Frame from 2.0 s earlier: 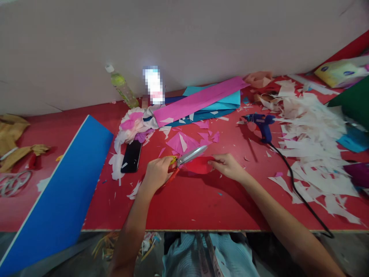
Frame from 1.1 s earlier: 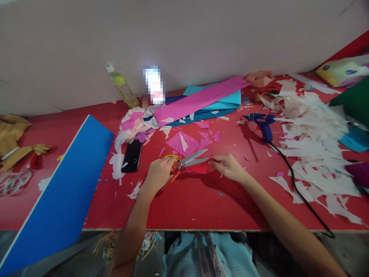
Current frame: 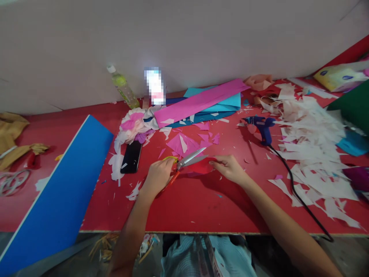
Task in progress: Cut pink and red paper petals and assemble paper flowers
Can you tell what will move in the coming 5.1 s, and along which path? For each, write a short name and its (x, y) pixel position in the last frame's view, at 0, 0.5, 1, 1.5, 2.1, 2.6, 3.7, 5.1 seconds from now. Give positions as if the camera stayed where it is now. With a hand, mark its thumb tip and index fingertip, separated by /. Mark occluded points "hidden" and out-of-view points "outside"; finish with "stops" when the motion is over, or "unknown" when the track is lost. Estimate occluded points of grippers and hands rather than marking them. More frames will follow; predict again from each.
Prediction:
yellow and red handled scissors: (179, 165) (180, 167) (178, 167) (179, 168) (179, 168) (179, 169) (174, 156) (174, 156)
red paper petal template: (199, 167) (202, 168) (202, 168) (203, 168) (204, 169) (203, 167) (195, 178) (193, 168)
left hand: (171, 168)/(175, 162) (173, 170)/(178, 163) (171, 171)/(176, 163) (173, 171)/(176, 165) (174, 171)/(176, 167) (176, 172)/(174, 172) (188, 172)/(189, 175) (186, 166)/(184, 168)
right hand: (211, 162)/(214, 170) (212, 163)/(216, 170) (215, 165)/(209, 168) (214, 165)/(212, 171) (214, 166)/(219, 173) (214, 165)/(219, 172) (201, 176)/(206, 181) (200, 170)/(202, 175)

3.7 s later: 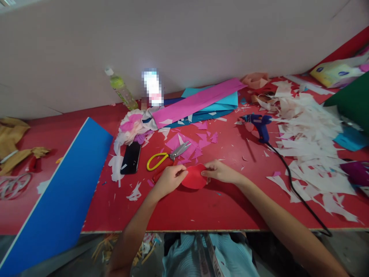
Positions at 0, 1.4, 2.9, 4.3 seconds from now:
red paper petal template: (194, 177) (192, 167) (169, 155) (169, 155)
pink paper petal cutout: hidden hidden (218, 171) (198, 180)
left hand: (187, 171)/(188, 174) (185, 165)/(183, 167) (201, 179)/(205, 171) (198, 177)/(195, 172)
right hand: (200, 174)/(205, 180) (199, 169)/(201, 174) (224, 163)/(217, 164) (205, 168)/(201, 169)

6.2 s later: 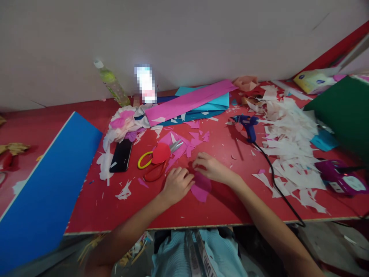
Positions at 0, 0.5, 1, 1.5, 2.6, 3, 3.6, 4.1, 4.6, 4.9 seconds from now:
pink paper petal cutout: (200, 185) (196, 185) (195, 185) (194, 186) (196, 184) (194, 183) (195, 183) (195, 180) stops
left hand: (192, 179)/(191, 177) (190, 176)/(188, 175) (189, 175)/(187, 177) (189, 175)/(186, 179) stops

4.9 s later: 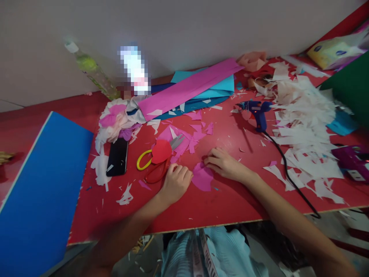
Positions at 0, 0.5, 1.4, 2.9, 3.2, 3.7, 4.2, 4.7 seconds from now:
right hand: (207, 164)/(205, 165) (202, 166)/(197, 166) (200, 163)/(199, 166) (200, 174)/(198, 174) (199, 173)/(198, 174) (200, 173)/(199, 174) stops

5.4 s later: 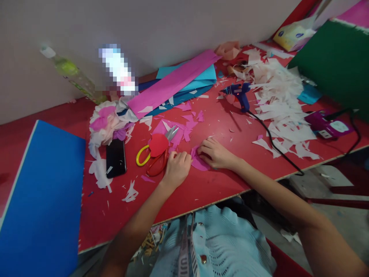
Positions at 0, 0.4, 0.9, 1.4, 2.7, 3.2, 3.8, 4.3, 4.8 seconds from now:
pink paper petal cutout: (198, 160) (199, 159) (198, 157) (198, 157) (195, 154) stops
right hand: (200, 155)/(199, 156) (201, 153)/(200, 154) (204, 151)/(203, 152) (205, 150)/(204, 151) (198, 156)/(197, 156) (198, 155)/(197, 154) (200, 152)/(198, 153) (203, 152)/(201, 152) (204, 149)/(203, 151)

